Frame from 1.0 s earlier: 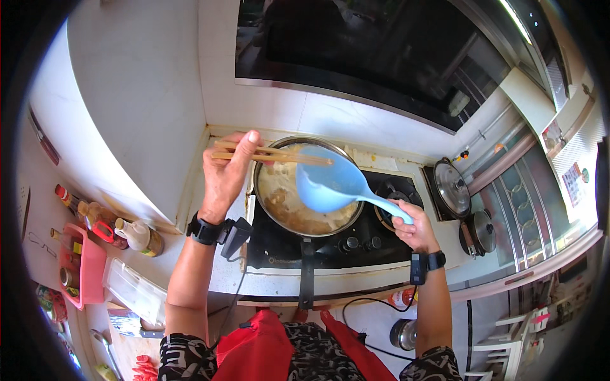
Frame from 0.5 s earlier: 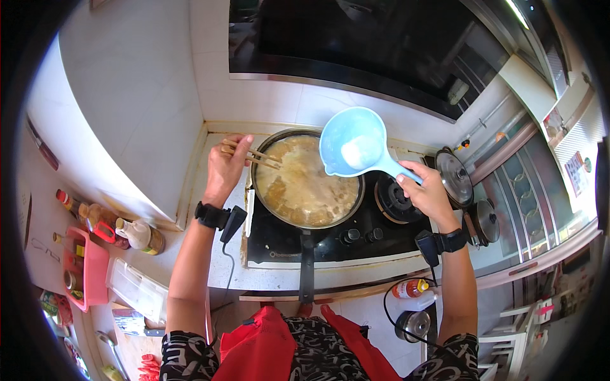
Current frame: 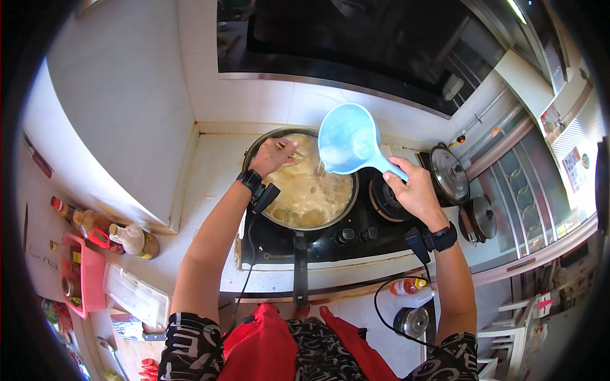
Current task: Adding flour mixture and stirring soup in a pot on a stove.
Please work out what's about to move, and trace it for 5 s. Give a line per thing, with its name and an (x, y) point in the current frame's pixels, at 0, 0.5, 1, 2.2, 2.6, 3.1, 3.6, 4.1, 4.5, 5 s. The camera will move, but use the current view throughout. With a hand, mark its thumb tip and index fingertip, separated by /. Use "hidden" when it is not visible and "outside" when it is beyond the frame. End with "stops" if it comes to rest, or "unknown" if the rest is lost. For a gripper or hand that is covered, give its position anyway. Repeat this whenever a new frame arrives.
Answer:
light blue plastic water scoop: (353, 143) (360, 145) (328, 151) (338, 152) (335, 149) (332, 146) (353, 160) (362, 162) (364, 159) (370, 154)
pair of wooden chopsticks: (289, 150) (280, 179) (267, 161) (297, 181) (294, 181) (269, 173) (264, 164) (277, 178) (278, 173) (275, 151)
left hand: (295, 143)/(291, 149) (298, 171)/(290, 183) (272, 150)/(267, 159) (300, 164)/(294, 175) (296, 168)/(291, 177) (267, 146)/(265, 162) (263, 146)/(266, 159) (279, 157)/(284, 175) (270, 148)/(278, 166) (273, 134)/(275, 147)
right hand: (388, 175)/(391, 161) (392, 182)/(394, 168) (366, 193)/(365, 172) (380, 209)/(375, 190) (377, 212)/(373, 192) (372, 215)/(370, 192) (377, 224)/(383, 201) (384, 226)/(391, 204) (387, 220)/(394, 199) (391, 214)/(398, 193)

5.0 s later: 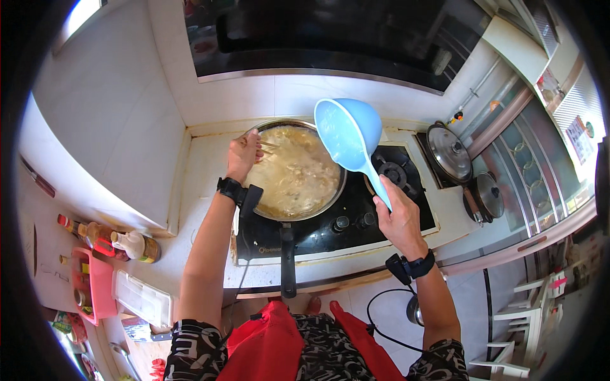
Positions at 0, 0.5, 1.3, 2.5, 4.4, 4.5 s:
light blue plastic water scoop: (351, 137) (355, 138) (338, 137) (327, 146) (352, 170) (352, 159)
pair of wooden chopsticks: (260, 146) (275, 156) (272, 175) (244, 184) (206, 327) (198, 350)
left hand: (255, 129)/(260, 141) (274, 134)/(282, 152) (285, 169)/(286, 164) (237, 161)/(245, 178) (184, 343)/(193, 323) (183, 367)/(192, 346)
right hand: (379, 199)/(384, 176) (381, 199)/(388, 176) (369, 200)/(375, 177) (362, 203)/(365, 180) (361, 215)/(362, 203) (359, 222)/(362, 214)

